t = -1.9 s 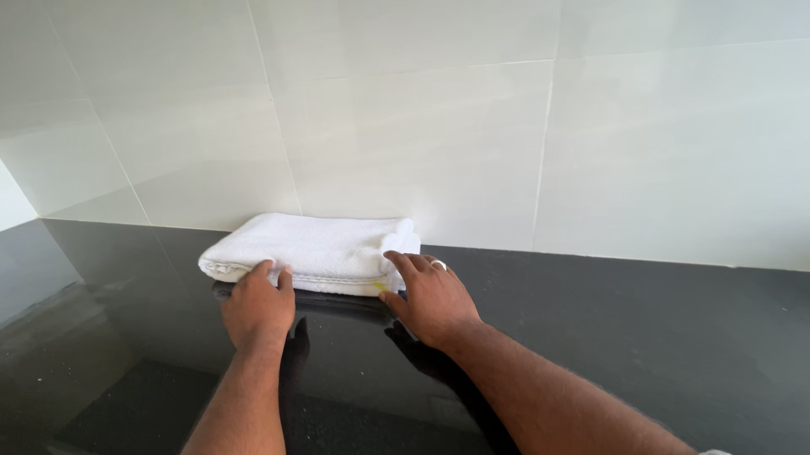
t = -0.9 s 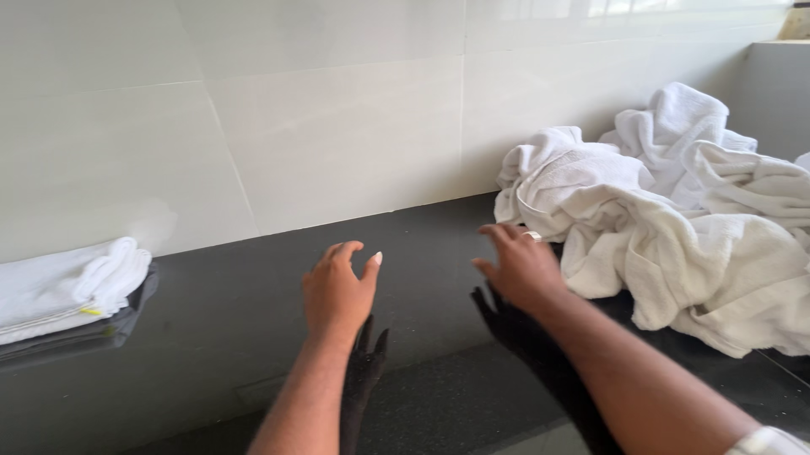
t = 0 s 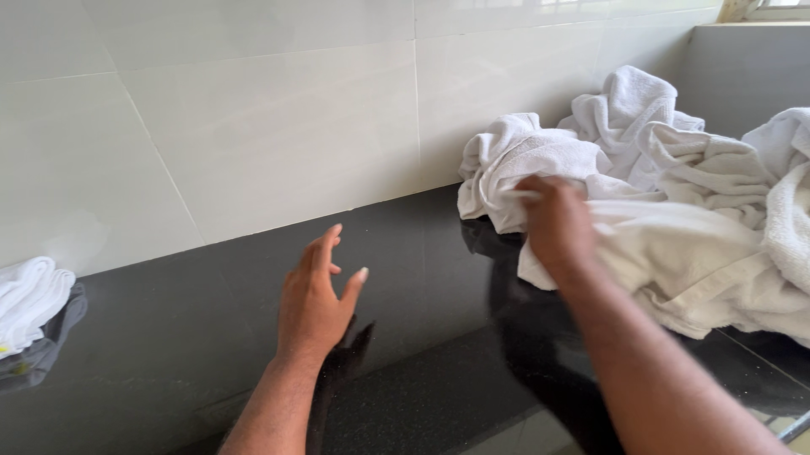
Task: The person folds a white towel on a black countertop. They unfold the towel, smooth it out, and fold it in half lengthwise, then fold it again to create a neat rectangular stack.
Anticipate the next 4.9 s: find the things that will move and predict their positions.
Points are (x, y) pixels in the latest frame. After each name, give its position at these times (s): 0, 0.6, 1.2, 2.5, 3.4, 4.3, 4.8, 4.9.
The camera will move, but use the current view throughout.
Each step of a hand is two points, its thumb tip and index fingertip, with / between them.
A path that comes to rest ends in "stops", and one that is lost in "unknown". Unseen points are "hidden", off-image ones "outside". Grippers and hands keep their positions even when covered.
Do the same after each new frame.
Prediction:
white towel with yellow thread tag: (658, 259) (543, 275) (397, 283) (229, 327) (259, 288) (262, 293) (249, 297) (253, 296)
left hand: (362, 273)/(335, 227) (312, 272)/(311, 255) (125, 323)/(89, 305) (223, 347)/(215, 318) (290, 371)/(244, 319) (265, 324)/(271, 319) (276, 327)/(275, 326) (271, 321)/(278, 329)
right hand: (520, 194)/(517, 183) (426, 317)/(401, 230) (451, 250)/(441, 228) (393, 259)/(406, 216) (391, 300)/(408, 268) (317, 355)/(312, 322) (321, 317)/(338, 298) (310, 338)/(321, 335)

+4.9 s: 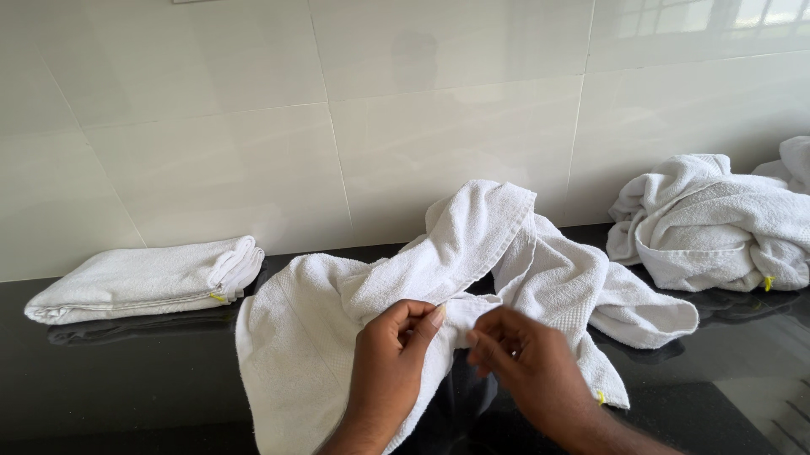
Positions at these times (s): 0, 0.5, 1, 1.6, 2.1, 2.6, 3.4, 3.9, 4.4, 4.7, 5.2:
white towel with yellow thread tag: (437, 291) (437, 289) (437, 292) (447, 288) (452, 282) (455, 283) (452, 284) (459, 286) (459, 285) (462, 292) (464, 292)
left hand: (443, 315)/(442, 323) (441, 310)/(440, 315) (410, 293)/(414, 302) (430, 313)/(408, 272) (446, 339)/(439, 325) (436, 327)/(426, 322) (451, 327)/(437, 320) (467, 340)/(459, 333) (456, 330)/(458, 326) (455, 334)/(461, 323) (457, 331)/(477, 328)
right hand: (469, 338)/(474, 337) (445, 390)/(439, 369) (428, 424)/(412, 402) (465, 332)/(457, 327) (519, 296)/(508, 281) (552, 385)/(561, 368) (501, 355)/(505, 333) (496, 345)/(490, 335) (499, 338)/(490, 338) (496, 338)/(481, 339) (502, 326)/(490, 325)

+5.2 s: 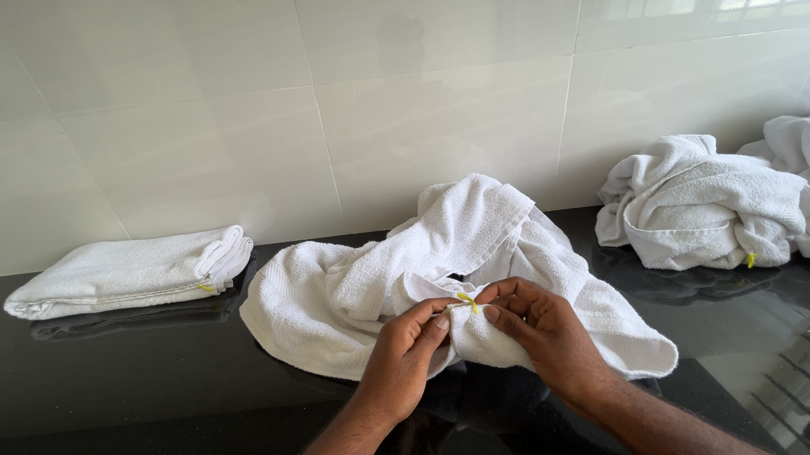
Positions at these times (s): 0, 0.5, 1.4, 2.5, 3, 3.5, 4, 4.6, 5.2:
white towel with yellow thread tag: (453, 276) (456, 275) (454, 276) (453, 279) (452, 278) (454, 279) (453, 279) (456, 286) (444, 297)
left hand: (446, 315)/(467, 312) (467, 325)/(463, 311) (465, 339)/(462, 321) (466, 334)/(460, 317) (468, 332)/(462, 315) (462, 340)/(458, 327) (461, 340)/(455, 330) (471, 414)/(468, 388) (418, 427)/(427, 401)
right hand: (491, 309)/(479, 308) (489, 306)/(477, 308) (471, 331)/(472, 306) (498, 289)/(496, 304) (507, 285)/(490, 304) (500, 322)/(487, 302) (495, 318)/(477, 307) (500, 317)/(483, 308) (506, 329)/(517, 290)

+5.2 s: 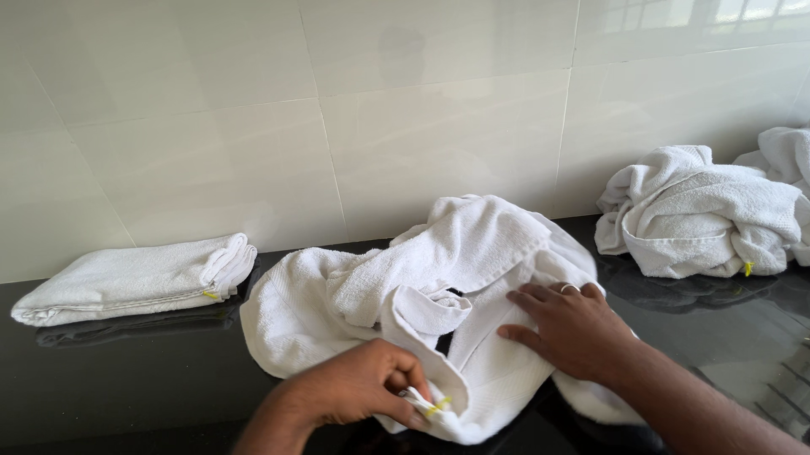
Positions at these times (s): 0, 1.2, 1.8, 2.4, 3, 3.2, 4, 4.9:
white towel with yellow thread tag: (443, 303) (433, 326) (447, 315) (445, 331) (445, 320) (441, 318) (457, 318) (461, 318)
left hand: (417, 429)/(427, 404) (283, 323)/(271, 316) (267, 294)/(262, 284) (312, 357)/(314, 339) (248, 320)/(242, 310) (249, 331)/(247, 319) (220, 319)/(217, 307) (213, 316)/(204, 310)
right hand: (503, 334)/(513, 296) (507, 326)/(516, 276) (703, 195)/(691, 191) (569, 307)/(546, 266) (656, 278)/(675, 244) (605, 294)/(604, 239) (669, 231)/(679, 225) (697, 261)/(720, 248)

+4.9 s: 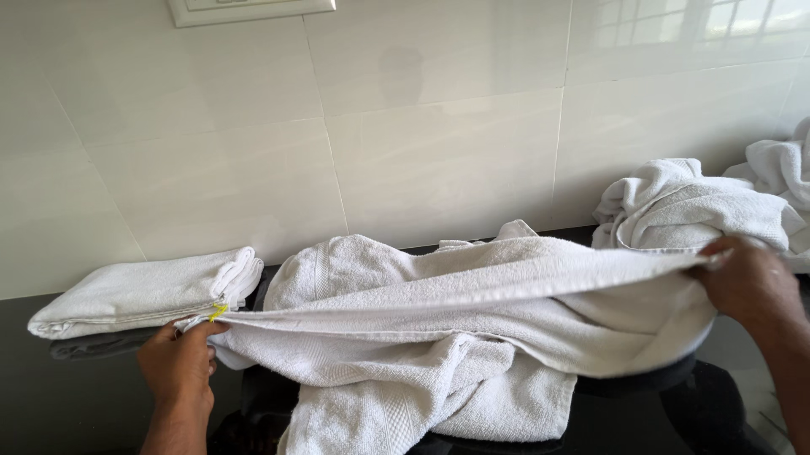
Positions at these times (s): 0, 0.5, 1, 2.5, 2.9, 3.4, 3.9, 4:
white towel with yellow thread tag: (462, 326) (468, 332) (451, 333) (444, 324) (436, 254) (434, 217) (473, 114) (474, 82)
left hand: (222, 327)/(214, 322) (219, 332)/(214, 324) (225, 328)/(226, 320) (165, 313)/(160, 308) (72, 171)/(69, 164) outside outside unknown
right hand: (686, 269)/(708, 256) (698, 355)/(719, 327) (782, 271)/(783, 260) (804, 218)/(786, 218) outside outside outside unknown

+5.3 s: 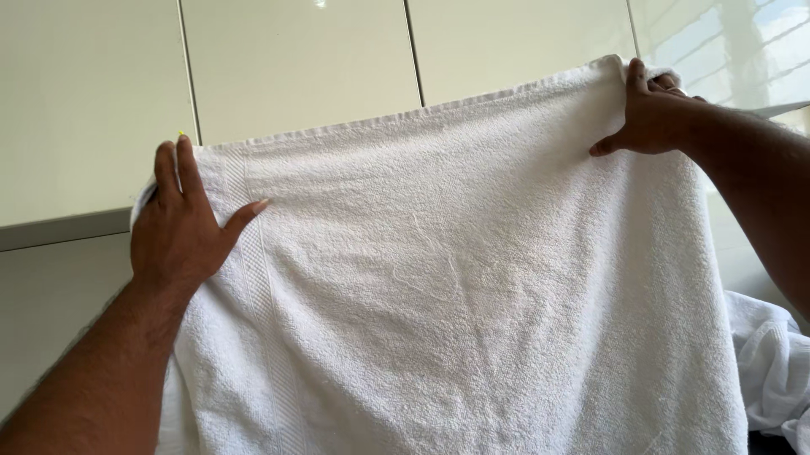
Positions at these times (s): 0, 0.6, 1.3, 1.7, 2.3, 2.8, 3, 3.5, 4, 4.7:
white towel with yellow thread tag: (443, 297) (467, 423) outside outside outside outside outside outside outside outside
left hand: (264, 211)/(176, 141) (302, 374)/(270, 320) outside outside outside outside outside outside outside outside
right hand: (590, 155)/(638, 60) (586, 317)/(607, 252) outside/(554, 453) outside/(545, 445) outside/(538, 428) outside outside outside outside outside

